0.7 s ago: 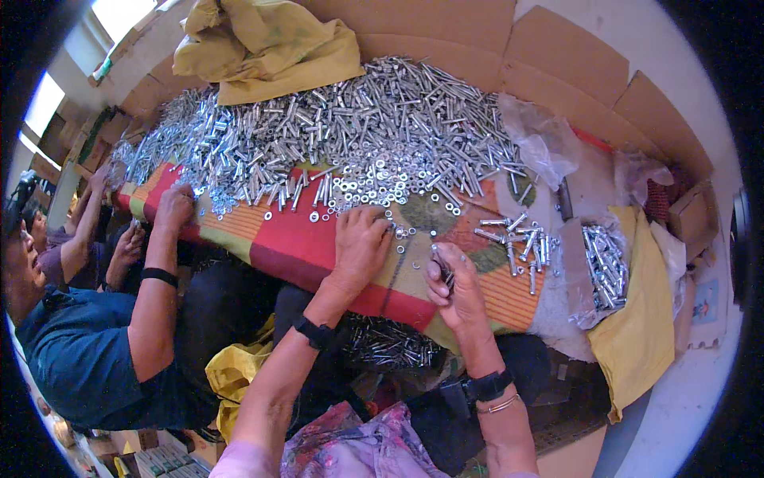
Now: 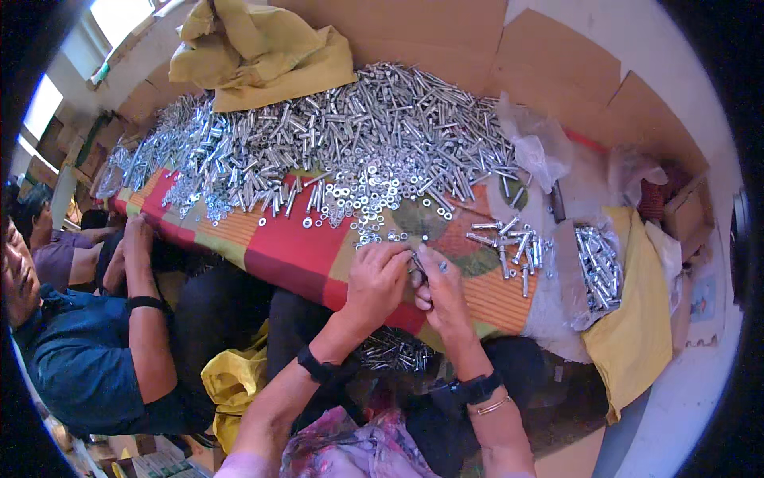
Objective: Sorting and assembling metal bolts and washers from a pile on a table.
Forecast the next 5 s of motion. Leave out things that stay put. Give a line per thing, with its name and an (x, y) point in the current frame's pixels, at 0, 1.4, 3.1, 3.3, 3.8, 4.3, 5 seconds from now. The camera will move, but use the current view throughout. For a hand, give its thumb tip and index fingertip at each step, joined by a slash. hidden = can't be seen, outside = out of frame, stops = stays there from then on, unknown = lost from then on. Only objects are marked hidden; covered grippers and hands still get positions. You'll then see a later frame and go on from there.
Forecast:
small bunch of silver bolts: (417, 268) (451, 270) (440, 313) (449, 315) (471, 320) (438, 290) (399, 255)
left hand: (405, 264)/(408, 253) (448, 222)/(443, 212) (440, 316)/(451, 299) (423, 310)/(430, 290) (412, 307)/(420, 295) (452, 325)/(456, 310) (393, 269)/(395, 273)
right hand: (422, 252)/(417, 259) (457, 254)/(445, 256) (442, 298)/(431, 300) (427, 312)/(415, 313) (472, 302)/(464, 298) (476, 280)/(463, 268) (515, 255)/(539, 244)

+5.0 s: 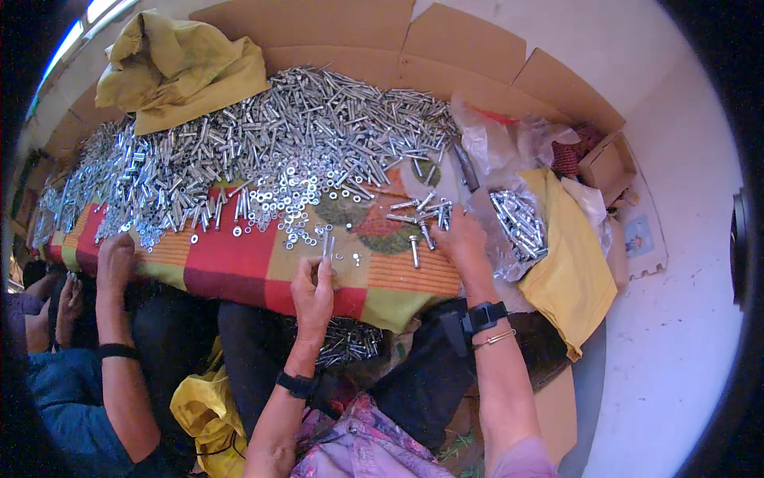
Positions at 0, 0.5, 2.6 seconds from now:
right hand: (438, 229)/(459, 215) (447, 213)/(456, 204) (518, 206)/(520, 192)

